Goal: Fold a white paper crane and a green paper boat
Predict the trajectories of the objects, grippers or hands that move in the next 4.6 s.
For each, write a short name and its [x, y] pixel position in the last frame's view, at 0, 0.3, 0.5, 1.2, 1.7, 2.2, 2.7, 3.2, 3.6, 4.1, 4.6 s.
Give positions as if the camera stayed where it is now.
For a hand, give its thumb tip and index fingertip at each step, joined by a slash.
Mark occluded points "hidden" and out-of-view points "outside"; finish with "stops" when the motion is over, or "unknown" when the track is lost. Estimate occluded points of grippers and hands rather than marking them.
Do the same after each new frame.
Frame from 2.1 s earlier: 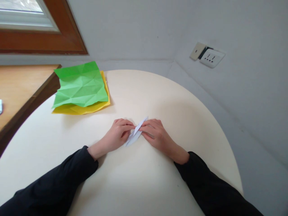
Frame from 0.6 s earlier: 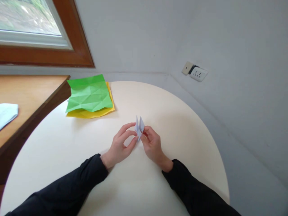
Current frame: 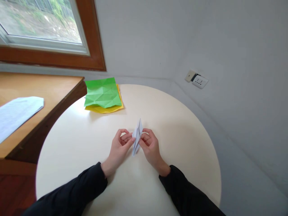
left hand: [137, 137]/[129, 134] [137, 137]/[132, 139] [135, 137]/[133, 140] [138, 139]/[134, 145] [136, 138]/[133, 146] [134, 137]/[130, 146] [136, 138]/[131, 145] [136, 138]/[132, 143] [136, 138]/[130, 140] [135, 139]/[136, 139] [131, 138]/[136, 136]
right hand: [138, 139]/[141, 133] [138, 139]/[142, 136] [138, 140]/[138, 141] [137, 143]/[137, 144] [136, 144]/[136, 145] [138, 141]/[138, 143] [138, 139]/[138, 137] [138, 137]/[140, 136] [137, 137]/[141, 135] [139, 138]/[137, 137] [140, 138]/[136, 135]

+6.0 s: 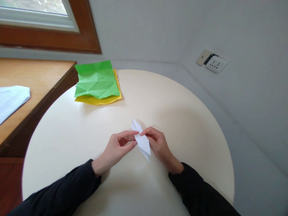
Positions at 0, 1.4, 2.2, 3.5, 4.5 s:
white folded paper crane: [141, 140] [136, 140] [135, 142] [137, 143] [138, 143]
left hand: [140, 142]/[140, 134] [137, 137]/[135, 141] [136, 134]/[127, 140] [130, 141]/[137, 137] [138, 138]/[138, 139]
right hand: [142, 137]/[141, 137] [138, 135]/[139, 140] [136, 137]/[142, 138] [140, 141]/[135, 138] [139, 138]/[138, 139]

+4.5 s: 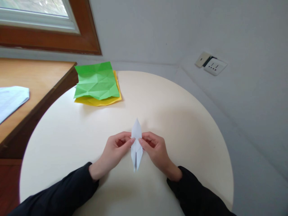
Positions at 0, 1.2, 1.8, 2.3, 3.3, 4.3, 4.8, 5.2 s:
white folded paper crane: [137, 145] [136, 146] [134, 143] [136, 141] [133, 140] [140, 137] [138, 134] [137, 133]
left hand: [137, 139]/[137, 140] [132, 139]/[139, 138] [136, 139]/[134, 135] [137, 141]/[135, 136] [132, 134]/[131, 135] [134, 137]/[137, 130] [137, 142]/[139, 134] [137, 141]/[140, 133]
right hand: [138, 140]/[137, 141] [140, 139]/[138, 139] [139, 142]/[136, 142] [138, 141]/[136, 140] [140, 139]/[135, 131] [135, 143]/[134, 133] stops

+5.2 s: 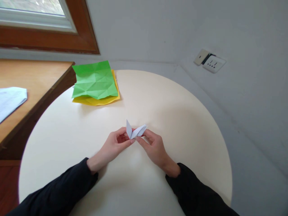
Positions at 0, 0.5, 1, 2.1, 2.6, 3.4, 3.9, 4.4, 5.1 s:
white folded paper crane: [135, 132] [135, 132] [138, 133] [136, 133] [137, 134] [135, 135] [135, 134] [133, 136] [134, 139]
left hand: [136, 139]/[139, 131] [134, 138]/[130, 126] [137, 139]/[134, 139] [135, 137]/[132, 137] [131, 139]/[132, 139] [129, 138]/[129, 133] [128, 137]/[130, 135] [130, 140]/[130, 141] [134, 142]/[133, 142]
right hand: [135, 137]/[132, 133] [137, 136]/[134, 135] [137, 138]/[135, 138] [137, 137]/[140, 130] [141, 133]/[145, 130] [142, 133]/[142, 134] [140, 137]/[140, 137] [138, 139]/[136, 139] [140, 139]/[136, 138]

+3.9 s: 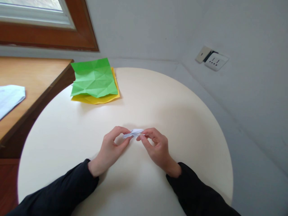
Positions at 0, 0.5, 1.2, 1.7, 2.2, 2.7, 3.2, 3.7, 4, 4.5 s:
white folded paper crane: [135, 133] [134, 135] [135, 138] [133, 137] [133, 138] [133, 139] [131, 135] [132, 133] [133, 133] [136, 136]
left hand: [128, 136]/[130, 134] [130, 139]/[130, 140] [134, 142]/[133, 142] [133, 140]/[133, 135] [135, 139]/[135, 135] [136, 139]/[135, 136] [133, 134]/[132, 132] [133, 132]/[129, 134] [132, 132]/[128, 133] [131, 141]/[134, 140]
right hand: [141, 136]/[141, 136] [139, 138]/[137, 139] [140, 138]/[136, 138] [139, 139]/[133, 139] [139, 140]/[133, 140] [139, 139]/[133, 138] [132, 140]/[133, 130] [135, 135]/[137, 129] [138, 137]/[141, 140] [139, 136]/[137, 143]

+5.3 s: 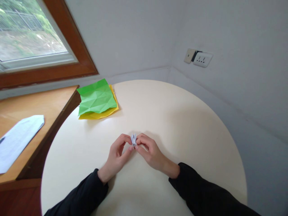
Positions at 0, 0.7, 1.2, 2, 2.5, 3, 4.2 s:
white folded paper crane: [134, 140] [133, 133] [134, 133] [133, 140] [134, 143] [134, 144] [133, 139]
left hand: [133, 145]/[133, 146] [125, 136]/[125, 140] [123, 135]/[124, 138] [128, 142]/[129, 147] [129, 145]/[135, 144] [132, 144]/[135, 147] [135, 144]/[133, 139]
right hand: [135, 145]/[139, 151] [142, 137]/[145, 144] [147, 133]/[149, 139] [138, 143]/[137, 143] [138, 143]/[137, 143] [136, 146]/[133, 145] [134, 149]/[136, 143]

